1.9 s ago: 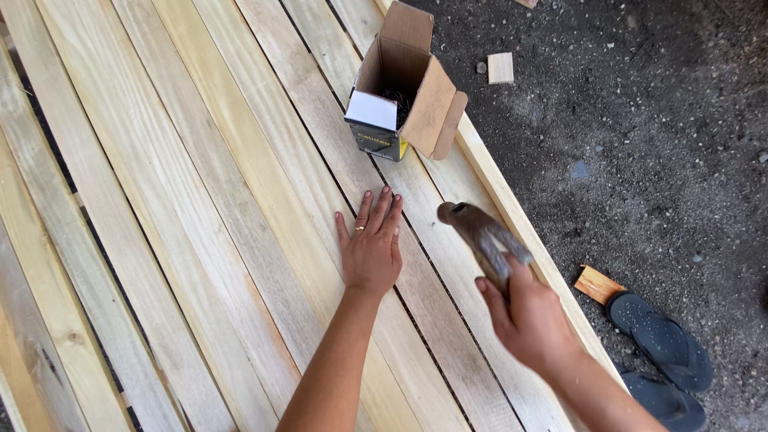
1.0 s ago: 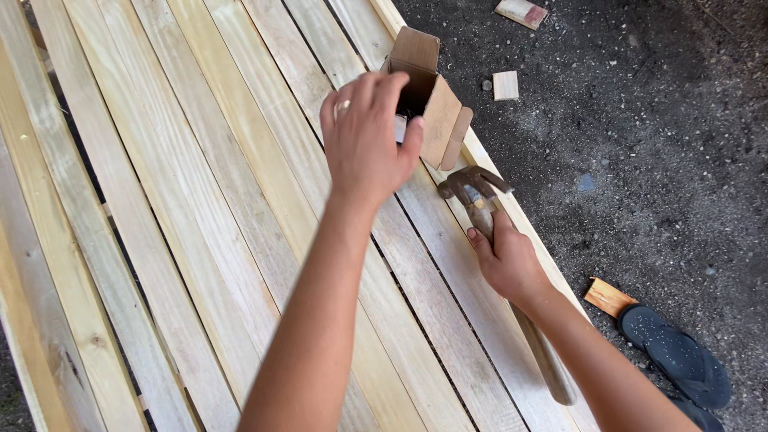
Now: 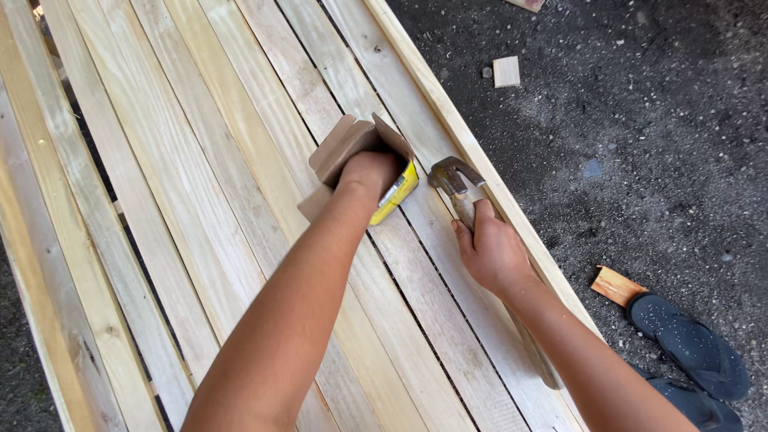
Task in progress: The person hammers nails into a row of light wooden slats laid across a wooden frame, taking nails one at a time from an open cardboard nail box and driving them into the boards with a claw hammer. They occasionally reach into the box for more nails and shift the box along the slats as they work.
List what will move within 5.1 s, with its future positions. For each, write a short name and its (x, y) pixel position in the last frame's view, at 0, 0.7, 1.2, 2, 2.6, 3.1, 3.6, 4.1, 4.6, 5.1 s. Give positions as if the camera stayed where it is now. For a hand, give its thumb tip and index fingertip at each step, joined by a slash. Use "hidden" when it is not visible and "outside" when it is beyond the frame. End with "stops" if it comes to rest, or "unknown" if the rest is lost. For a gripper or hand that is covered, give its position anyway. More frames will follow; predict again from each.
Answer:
claw hammer with wooden handle: (478, 226) (474, 225) (490, 225) (491, 226) (491, 226) (491, 225) (495, 263) (477, 270) (480, 270) (469, 271)
open cardboard nail box: (370, 174) (378, 152) stops
small dark nail: hidden hidden (378, 256) (386, 242) (393, 244) (395, 240) (400, 246) stops
left hand: (391, 173)/(391, 174) (359, 175)/(362, 169) (387, 255)/(387, 248) (395, 237)/(394, 238) (399, 241)/(401, 237) (405, 236)/(402, 230) (412, 240)/(396, 220) (412, 239)/(395, 222) (385, 241)/(388, 225) (378, 250)/(384, 221)
right hand: (454, 221)/(478, 221) (451, 219)/(474, 222) (464, 216)/(487, 214) (465, 217)/(489, 216) (467, 220)/(489, 219) (468, 221)/(489, 221) (477, 277)/(495, 280) (458, 283)/(472, 275) (462, 276)/(485, 271) (451, 285)/(469, 273)

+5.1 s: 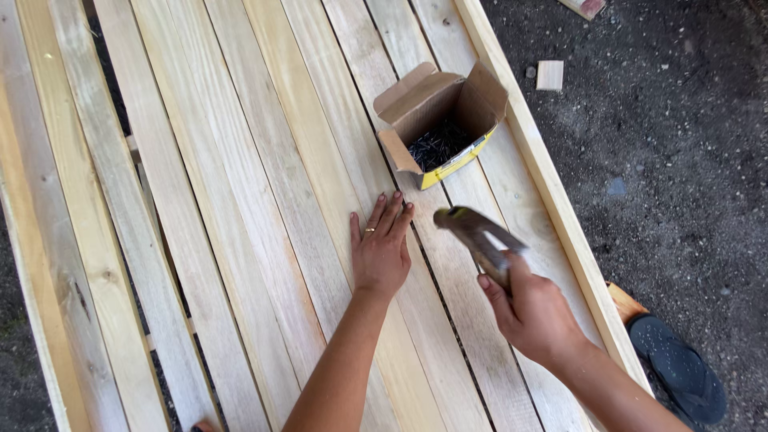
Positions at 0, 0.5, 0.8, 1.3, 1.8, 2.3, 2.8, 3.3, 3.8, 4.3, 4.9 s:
claw hammer with wooden handle: (500, 269) (502, 237) (495, 240) (487, 241) (487, 235) (496, 238) (506, 243) (505, 244) (505, 245) (462, 281) (475, 280)
open cardboard nail box: (442, 127) (442, 127) (449, 130) (419, 116) (454, 131) (451, 121) stops
small dark nail: hidden hidden hidden hidden hidden (382, 227) (393, 237) (393, 240) stops
left hand: (398, 235)/(409, 206) (400, 174)/(412, 165) (437, 130)/(449, 117) (438, 128)/(446, 106) (447, 112)/(462, 98) (384, 219)/(383, 212) (397, 236)/(392, 228) (396, 237)/(393, 233) (397, 239)/(391, 227) (405, 243)/(380, 213) (375, 260)/(379, 235)
right hand: (481, 280)/(499, 271) (484, 235)/(501, 243) (474, 238)/(495, 242) (466, 237)/(484, 239) (465, 232)/(489, 233) (473, 232)/(495, 234) (481, 237)/(501, 235) (478, 240)/(498, 241) (479, 239)/(496, 239) (446, 293)/(463, 283) (453, 291)/(471, 283)

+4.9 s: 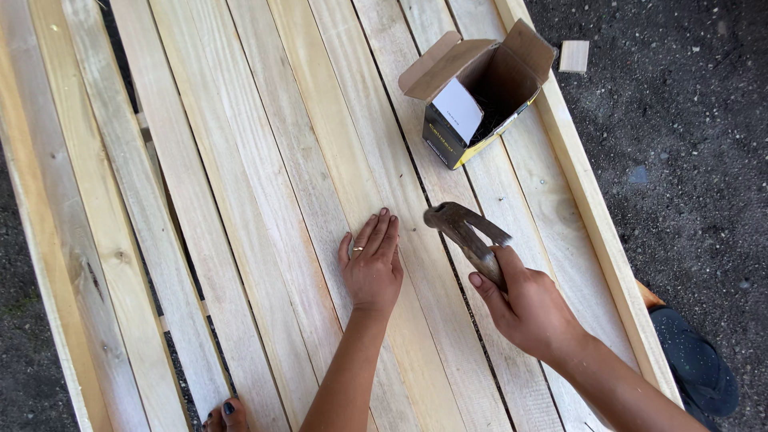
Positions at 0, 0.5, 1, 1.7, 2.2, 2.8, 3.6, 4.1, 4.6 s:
claw hammer with wooden handle: (493, 268) (483, 281) (547, 238) (544, 238) (553, 229) (484, 226) (481, 241) (477, 239) (471, 241)
open cardboard nail box: (476, 100) (476, 100) (476, 100) (454, 93) (470, 99) stops
small dark nail: hidden hidden hidden hidden hidden (343, 226) (380, 240) stops
left hand: (389, 245)/(393, 219) (384, 252)/(393, 220) (412, 129)/(427, 105) (472, 97)/(471, 95) (504, 46)/(502, 46) (355, 221)/(357, 211) (386, 237)/(385, 238) stops
right hand: (471, 278)/(489, 270) (455, 289)/(468, 269) (521, 227)/(536, 242) (517, 233)/(530, 246) (527, 225)/(527, 218) (453, 234)/(476, 239) (455, 242)/(476, 241) (452, 245)/(471, 239) (447, 245)/(465, 238)

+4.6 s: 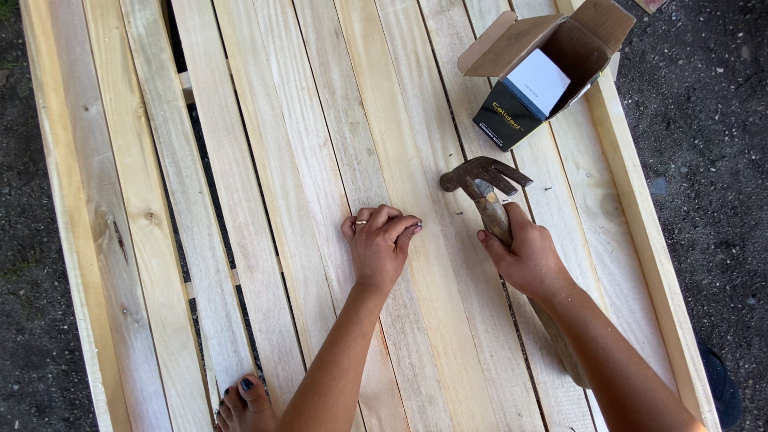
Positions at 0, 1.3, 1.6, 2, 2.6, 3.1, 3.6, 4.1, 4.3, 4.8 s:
claw hammer with wooden handle: (503, 233) (509, 236) (502, 262) (495, 260) (483, 257) (519, 226) (611, 195) (596, 200) (571, 204) (513, 221)
open cardboard nail box: (538, 79) (538, 79) (538, 79) (538, 79) (538, 79) (538, 79) (505, 69) (490, 69) (471, 60) (487, 70)
left hand: (419, 226)/(417, 225) (421, 228)/(420, 229) (420, 227)/(420, 230) (420, 229)/(418, 226) (381, 224)/(399, 191) (376, 178)/(382, 143) (538, 77)/(541, 69) (520, 64)/(517, 60) (511, 52)/(505, 53) (434, 106)/(426, 108)
right hand: (478, 234)/(496, 229) (484, 236)/(502, 243) (484, 276)/(498, 263) (477, 265)/(493, 266) (473, 273)/(487, 255) (499, 221)/(515, 221) (599, 175)/(596, 191) (586, 177)/(579, 193) (560, 184)/(555, 198) (497, 201)/(501, 220)

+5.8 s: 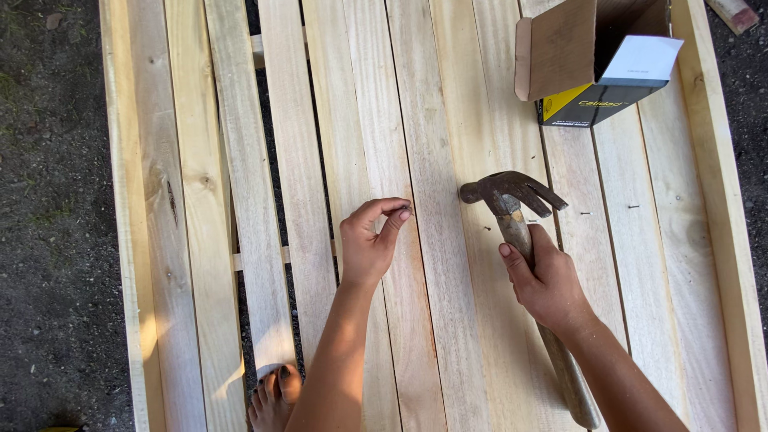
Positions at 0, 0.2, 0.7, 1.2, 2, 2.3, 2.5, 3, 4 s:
claw hammer with wooden handle: (523, 251) (523, 251) (511, 262) (499, 247) (498, 247) (553, 247) (560, 259) (499, 283) (482, 272)
small dark nail: (408, 208) (425, 219) (430, 225) (427, 225) (441, 235) (439, 233) (439, 236) (435, 235) hidden
left hand: (409, 210)/(408, 204) (427, 220)/(425, 218) (426, 223)/(427, 224) (427, 223)/(425, 220) (436, 234)/(435, 233) (437, 233)/(433, 230) (438, 235)/(433, 231) (434, 236)/(431, 235) (399, 229)/(423, 203)
right hand: (501, 245)/(517, 260) (501, 245)/(516, 260) (488, 254)/(499, 263) (483, 249)/(499, 247) (481, 250)/(498, 241) (529, 241)/(541, 252) (536, 257)/(549, 268) (490, 296)/(509, 296) (488, 292)/(501, 282)

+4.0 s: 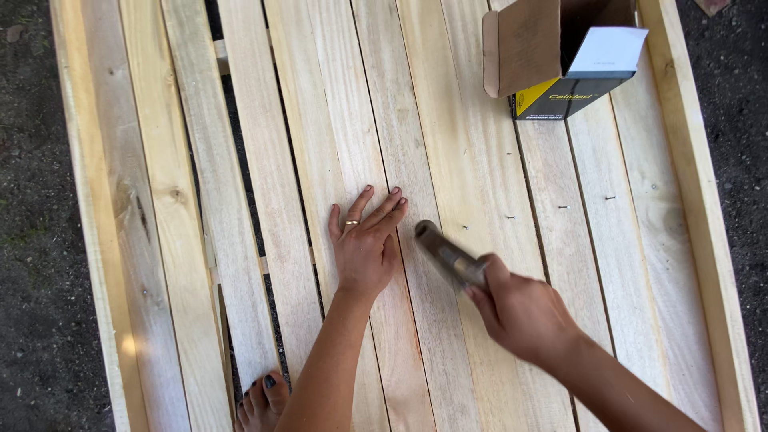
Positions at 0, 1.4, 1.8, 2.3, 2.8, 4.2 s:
claw hammer with wooden handle: (466, 271) (620, 205) (598, 198) (509, 208) (465, 260) (457, 268)
open cardboard nail box: (562, 62) (509, 42) (513, 60) (521, 44) stops
small dark nail: hidden hidden hidden hidden (370, 243) (385, 248)
left hand: (382, 232)/(404, 204) (525, 63)/(526, 64) (510, 41)/(512, 43) (414, 147)/(438, 105) (365, 246)/(371, 240) (383, 244)/(383, 248)
right hand: (472, 291)/(486, 280) (617, 181)/(600, 196) (589, 169)/(577, 190) (491, 194)/(493, 215) (446, 254)/(460, 268) (438, 264)/(459, 261)

